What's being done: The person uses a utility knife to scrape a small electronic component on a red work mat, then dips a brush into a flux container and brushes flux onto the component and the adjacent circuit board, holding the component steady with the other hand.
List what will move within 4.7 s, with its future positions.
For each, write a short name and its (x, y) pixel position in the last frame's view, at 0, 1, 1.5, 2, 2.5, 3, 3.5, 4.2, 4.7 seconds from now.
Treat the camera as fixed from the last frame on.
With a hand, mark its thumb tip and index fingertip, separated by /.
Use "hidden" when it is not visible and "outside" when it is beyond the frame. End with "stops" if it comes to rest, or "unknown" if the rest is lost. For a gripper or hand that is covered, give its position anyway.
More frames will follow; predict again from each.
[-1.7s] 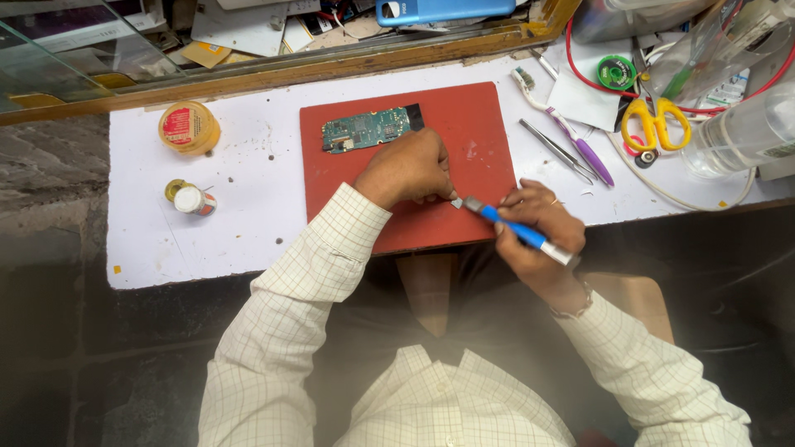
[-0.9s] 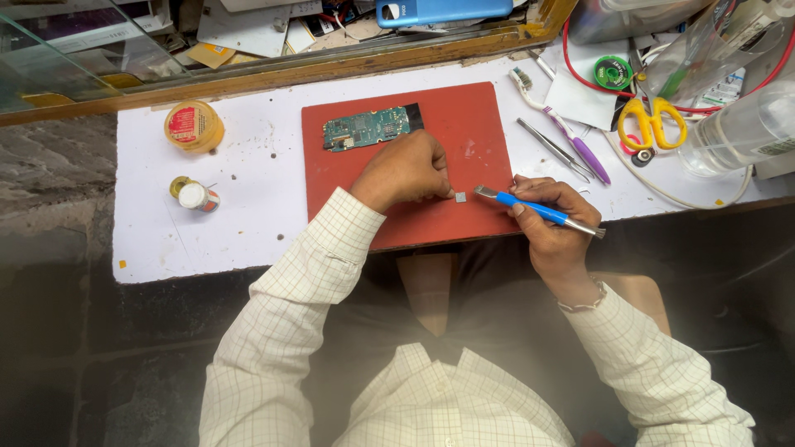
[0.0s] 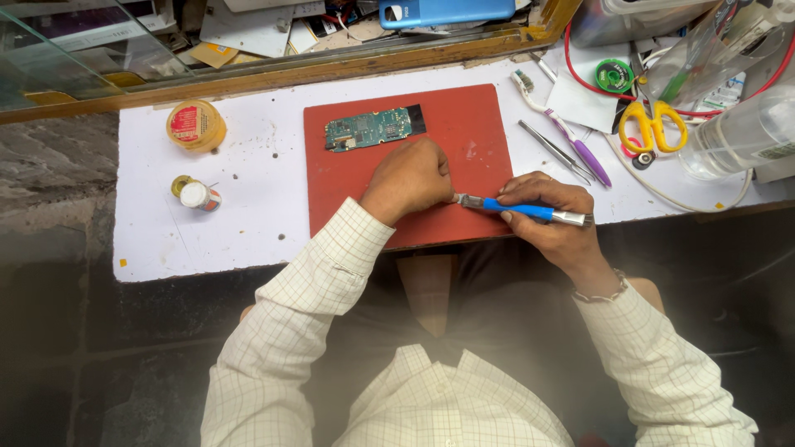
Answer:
blue-handled utility knife: (525, 210) (526, 211) (536, 194) (518, 190) (525, 192) (539, 191) (530, 200) (534, 197) (526, 201)
left hand: (451, 194)/(437, 188) (450, 196)/(437, 191) (495, 261)/(463, 211) (485, 249)/(457, 202) (480, 246)/(454, 199) stops
right hand: (507, 217)/(503, 204) (508, 214)/(506, 202) (515, 200)/(513, 186) (503, 204)/(494, 191) (509, 200)/(504, 189) (512, 193)/(511, 186) (510, 204)/(508, 192) stops

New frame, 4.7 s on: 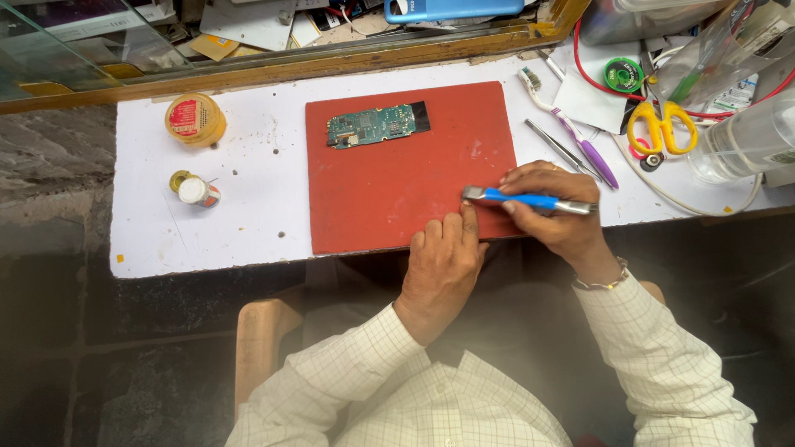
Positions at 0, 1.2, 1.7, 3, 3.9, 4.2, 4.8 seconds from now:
right hand: (512, 207)/(511, 191) (507, 197)/(508, 187) (501, 207)/(500, 194) (511, 189)/(512, 179) (501, 199)/(500, 193) (497, 201)/(496, 195) (504, 194)/(505, 189)

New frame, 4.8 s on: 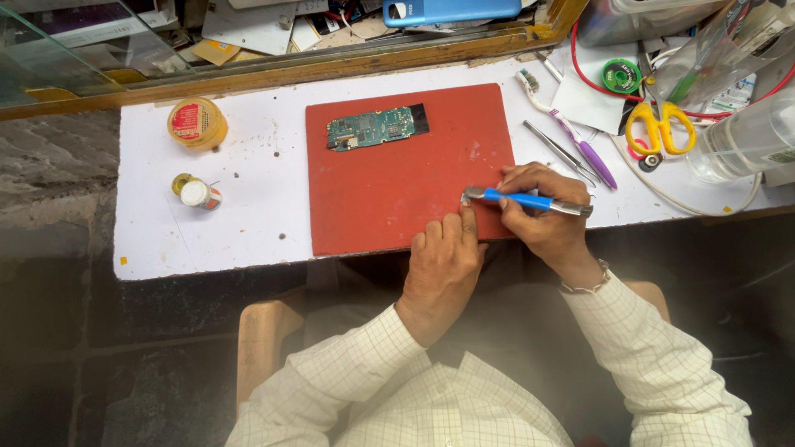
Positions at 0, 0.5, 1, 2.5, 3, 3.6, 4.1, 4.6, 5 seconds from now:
blue-handled utility knife: (528, 201) (529, 203) (540, 204) (545, 200) (523, 210) (525, 213) (533, 210) stops
left hand: (478, 245)/(460, 201) (479, 246)/(462, 201) (479, 246)/(462, 201) (484, 247)/(470, 219) (456, 190)/(442, 177) stops
right hand: (504, 195)/(505, 190) (504, 203)/(506, 197) (514, 195)/(514, 191) (520, 193)/(523, 190) (501, 208)/(500, 200) (506, 210)/(506, 203) (511, 205)/(513, 201) stops

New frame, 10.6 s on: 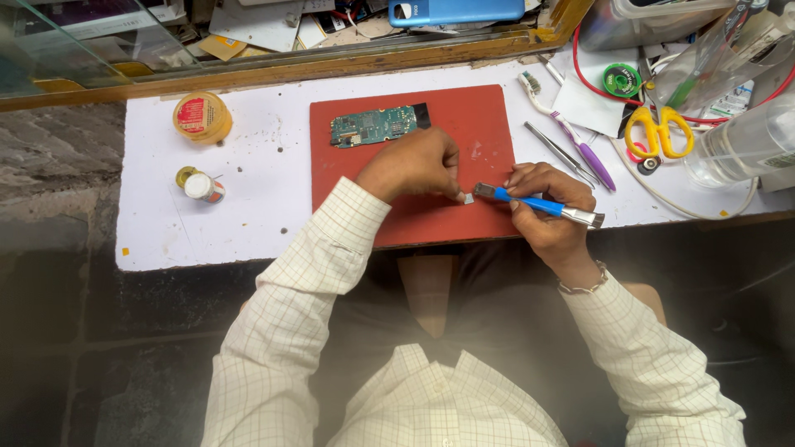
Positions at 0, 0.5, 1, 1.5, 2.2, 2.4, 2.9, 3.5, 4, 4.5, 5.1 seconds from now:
blue-handled utility knife: (539, 205) (540, 212) (538, 209) (533, 190) (533, 186) (533, 187) (534, 192) (525, 197) (537, 190) (536, 187) (528, 198)
left hand: (457, 201)/(439, 183) (457, 199)/(441, 182) (458, 199)/(443, 184) (477, 246)/(466, 217) (497, 245)/(464, 199) (492, 245)/(465, 199) (484, 245)/(467, 199) (477, 239)/(463, 198) (479, 243)/(467, 198) (458, 217)/(447, 206) (457, 185)/(441, 190)
right hand: (514, 200)/(516, 195) (515, 204)/(514, 204) (515, 204)/(515, 204) (510, 188)/(510, 179) (511, 178)/(512, 178) (513, 180)/(513, 179) (511, 180)/(512, 181) (502, 189)/(505, 189) (517, 179)/(517, 173) (513, 188)/(512, 178) (504, 199)/(506, 190)

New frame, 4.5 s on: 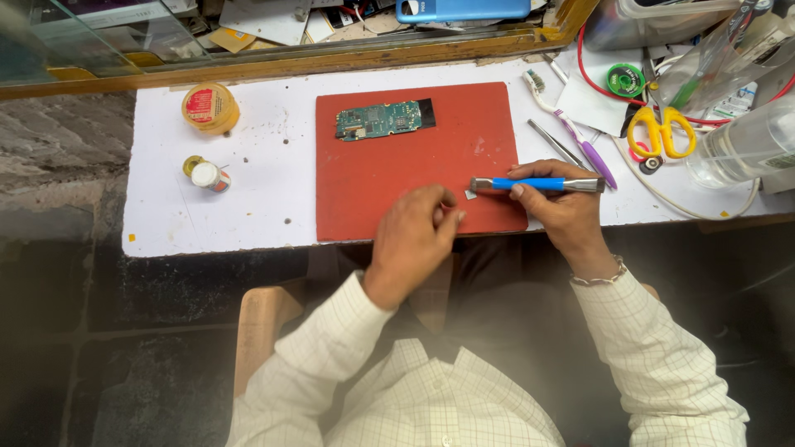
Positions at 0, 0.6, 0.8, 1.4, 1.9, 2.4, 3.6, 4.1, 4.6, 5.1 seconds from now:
blue-handled utility knife: (538, 185) (530, 197) (533, 198) (530, 203) (554, 193) (539, 146) (531, 143) stops
left hand: (460, 214)/(449, 203) (459, 183)/(444, 187) (459, 184)/(443, 186) (458, 184)/(443, 186) (460, 183)/(444, 187) (459, 182)/(445, 185) (424, 235)/(418, 222) (257, 172)/(231, 161) (274, 107)/(171, 51) (255, 111)/(159, 48)
right hand: (516, 187)/(514, 177) (506, 197)/(508, 188) (508, 197)/(511, 190) (510, 197)/(512, 192) (529, 180)/(530, 178) (540, 160)/(539, 136) (560, 236)/(557, 224) (610, 225)/(611, 209) (637, 174)/(644, 160) (652, 175)/(658, 164)

